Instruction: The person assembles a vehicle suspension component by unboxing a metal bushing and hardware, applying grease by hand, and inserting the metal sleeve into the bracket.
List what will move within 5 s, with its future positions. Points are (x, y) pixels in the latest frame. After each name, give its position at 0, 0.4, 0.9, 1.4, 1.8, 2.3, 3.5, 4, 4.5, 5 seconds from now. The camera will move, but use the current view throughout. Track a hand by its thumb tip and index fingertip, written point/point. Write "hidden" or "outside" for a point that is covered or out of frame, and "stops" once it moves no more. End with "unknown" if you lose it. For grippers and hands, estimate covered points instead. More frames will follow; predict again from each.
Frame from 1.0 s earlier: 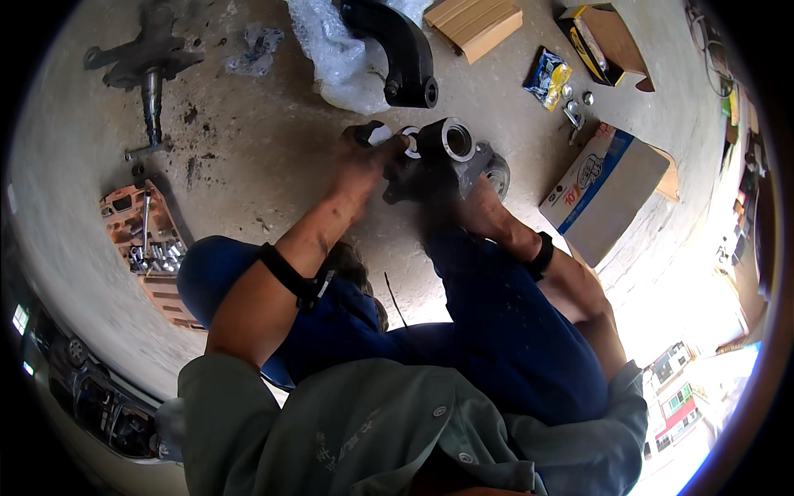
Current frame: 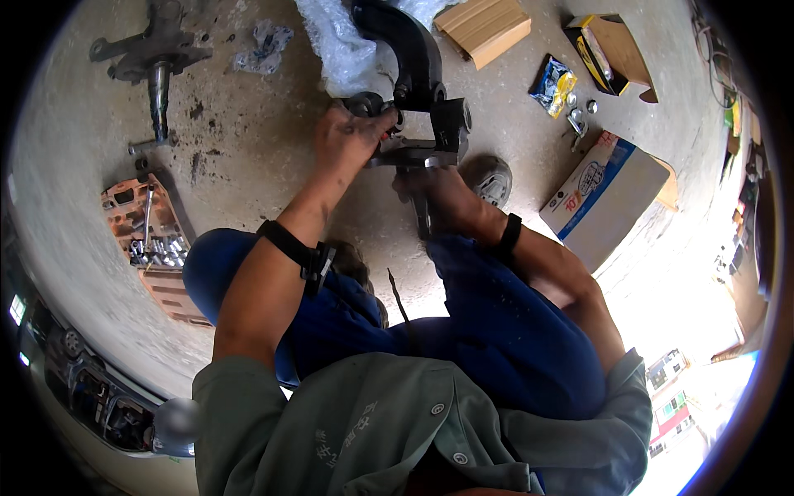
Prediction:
left hand: (394, 113)/(374, 122) (386, 106)/(364, 109) (399, 111)/(386, 107) (401, 108)/(391, 103) (397, 100)/(386, 99) (398, 113)/(376, 101) (394, 108)/(368, 97) stops
right hand: (402, 185)/(389, 172) (391, 179)/(381, 160) (400, 179)/(392, 169) (403, 181)/(392, 158) (402, 177)/(393, 162) (415, 170)/(400, 149) (402, 174)/(394, 155) (406, 163)/(397, 150) (399, 176)/(391, 171) (391, 173)/(380, 169)

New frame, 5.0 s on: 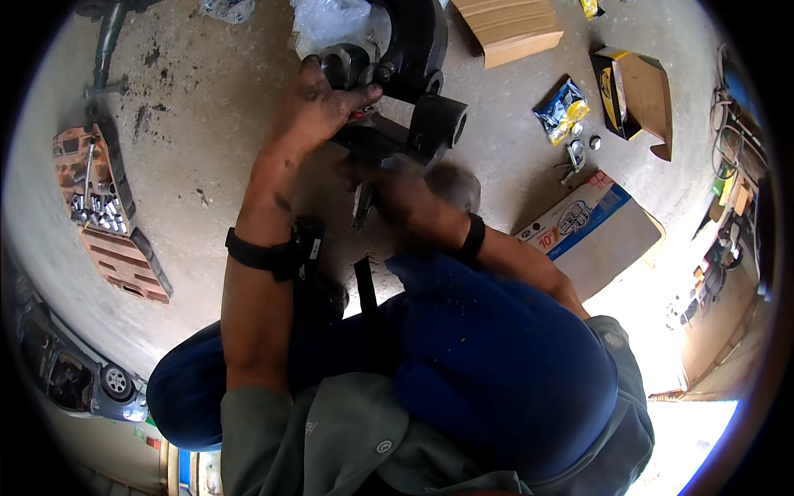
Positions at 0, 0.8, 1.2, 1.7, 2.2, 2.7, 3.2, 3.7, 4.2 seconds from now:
dark metal steering knuckle with spindle: (387, 136) (392, 127) (395, 129) (399, 117) (402, 116) (398, 115) (397, 116) (394, 120) (393, 133)
left hand: (367, 93)/(343, 68) (374, 81)/(346, 61) (379, 104)/(358, 65) (370, 96)/(345, 61) (368, 98)/(342, 65) (369, 96)/(342, 63) (370, 98)/(345, 65) (369, 104)/(344, 67) (360, 118)/(343, 90)
right hand: (351, 169)/(339, 161) (355, 160)/(352, 128) (363, 149)/(361, 114) (373, 137)/(367, 112) (369, 143)/(366, 118) (365, 140)/(362, 141) (367, 140)/(361, 129) (366, 147)/(358, 143) (368, 163)/(354, 155)

